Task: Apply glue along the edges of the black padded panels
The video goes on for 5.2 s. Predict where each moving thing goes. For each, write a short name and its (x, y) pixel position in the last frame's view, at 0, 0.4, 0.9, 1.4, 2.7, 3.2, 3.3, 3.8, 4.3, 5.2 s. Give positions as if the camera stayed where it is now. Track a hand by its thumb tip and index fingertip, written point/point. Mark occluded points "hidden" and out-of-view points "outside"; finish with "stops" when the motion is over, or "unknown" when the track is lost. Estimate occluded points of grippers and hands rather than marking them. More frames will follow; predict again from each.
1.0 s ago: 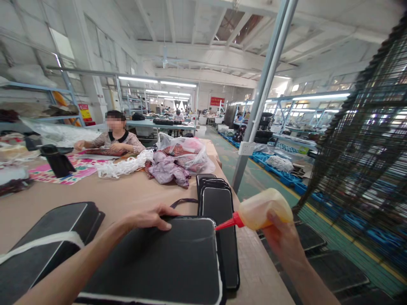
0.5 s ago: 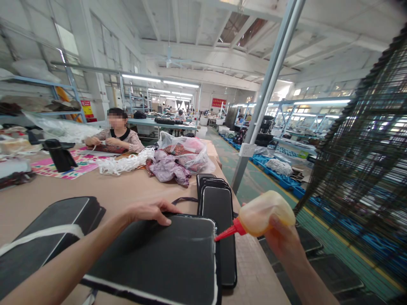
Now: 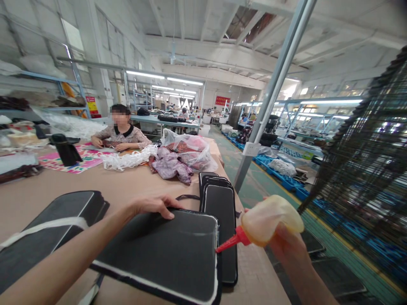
glue squeeze bottle with red nozzle: (267, 222) (267, 226) (268, 229) (265, 231) (268, 230) (273, 226) (271, 226) (264, 228) (256, 230) (248, 236)
black padded panel with white edging: (162, 252) (162, 251) (161, 248) (160, 243) (171, 237) (174, 235) (173, 235) (176, 238) (178, 241) (179, 246)
left hand: (174, 222)/(189, 217) (172, 220)/(188, 215) (173, 219)/(187, 216) (170, 217)/(184, 213) (175, 213)/(182, 205) (177, 212)/(185, 204) (178, 212)/(185, 204) (181, 212)/(188, 205) (183, 211)/(188, 206) (186, 210)/(189, 209)
right hand: (278, 220)/(270, 200) (277, 225)/(270, 200) (277, 228)/(261, 207) (275, 231)/(267, 206) (271, 233)/(283, 225) (277, 227)/(283, 220) (278, 227)/(279, 220) (268, 230)/(273, 221) (261, 230)/(265, 219) (253, 239)/(257, 226)

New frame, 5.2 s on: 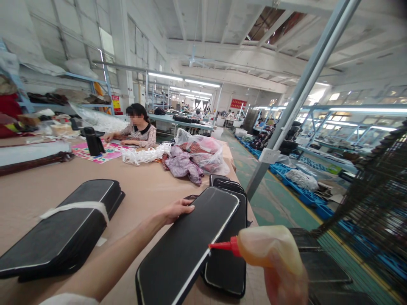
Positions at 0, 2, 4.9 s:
glue squeeze bottle with red nozzle: (264, 247) hidden (274, 238)
black padded panel with white edging: (189, 243) (190, 229) (192, 217)
left hand: (199, 209)/(201, 208) (196, 199)/(194, 200) (184, 205)/(191, 197)

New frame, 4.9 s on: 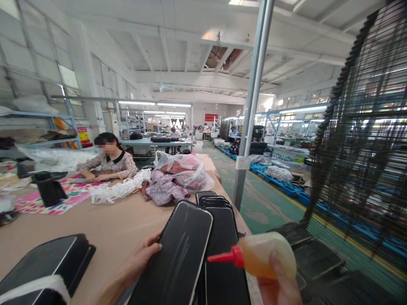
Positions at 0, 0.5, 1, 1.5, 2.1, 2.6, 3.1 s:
glue squeeze bottle with red nozzle: (262, 256) (272, 217) (249, 211) (250, 218) (262, 226) (268, 237) (283, 229)
black padded panel with white edging: (177, 258) (178, 267) (170, 291) (167, 297) (163, 287) (169, 277) (170, 271)
left hand: (165, 247)/(173, 232) (153, 258)/(164, 245) (150, 264)/(164, 249) (152, 262)/(164, 248) (151, 257)/(162, 244) (159, 253)/(163, 242) (159, 249)/(162, 238)
right hand: (269, 258)/(266, 251) (282, 213)/(275, 204) (257, 208)/(248, 192) (259, 215)/(248, 194) (269, 227)/(266, 206) (273, 236)/(276, 223) (290, 227)/(282, 214)

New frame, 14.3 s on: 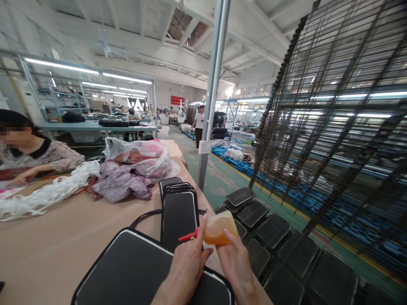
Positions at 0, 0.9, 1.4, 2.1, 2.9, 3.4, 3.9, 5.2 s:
glue squeeze bottle with red nozzle: (218, 230) (222, 237) (221, 235) (230, 225) (210, 228) (210, 226) (209, 229) (249, 222)
black padded panel with white edging: (140, 275) (155, 268) (168, 270) (219, 282) (182, 264) (183, 262) (179, 261) (152, 304)
left hand: (206, 249)/(203, 218) (217, 258)/(217, 231) (226, 260)/(222, 230) (219, 254)/(204, 235) (209, 241)/(201, 222) (209, 238)/(205, 238) (211, 243)/(202, 222) (189, 270)/(193, 271)
right hand: (225, 228)/(222, 218) (246, 237)/(228, 227) (243, 239)/(228, 229) (248, 226)/(234, 222) (229, 219)/(214, 217) (232, 220)/(214, 216) (223, 223)/(214, 220) (265, 222)/(251, 208)

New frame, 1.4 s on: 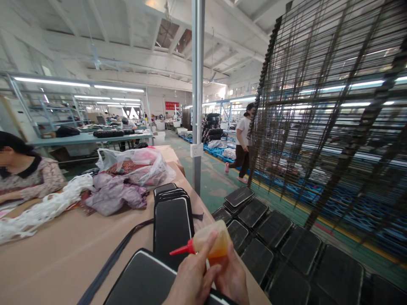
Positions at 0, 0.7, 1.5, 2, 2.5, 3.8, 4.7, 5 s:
glue squeeze bottle with red nozzle: (210, 241) (220, 230) (198, 235) (198, 233) (198, 236) (237, 225) (216, 226) (218, 224)
black padded panel with white edging: (153, 286) (211, 292) (169, 278) (169, 275) (166, 275) outside outside outside
left hand: (214, 269)/(211, 236) (210, 261)/(197, 242) (196, 249)/(191, 229) (197, 246)/(194, 247) (199, 252)/(192, 229) (180, 283)/(186, 282) outside outside
right hand: (231, 243)/(217, 234) (237, 229)/(225, 226) (217, 224)/(203, 223) (219, 225)/(202, 222) (212, 228)/(204, 225) (251, 223)/(240, 209) (232, 217)/(207, 196) (233, 211)/(212, 201)

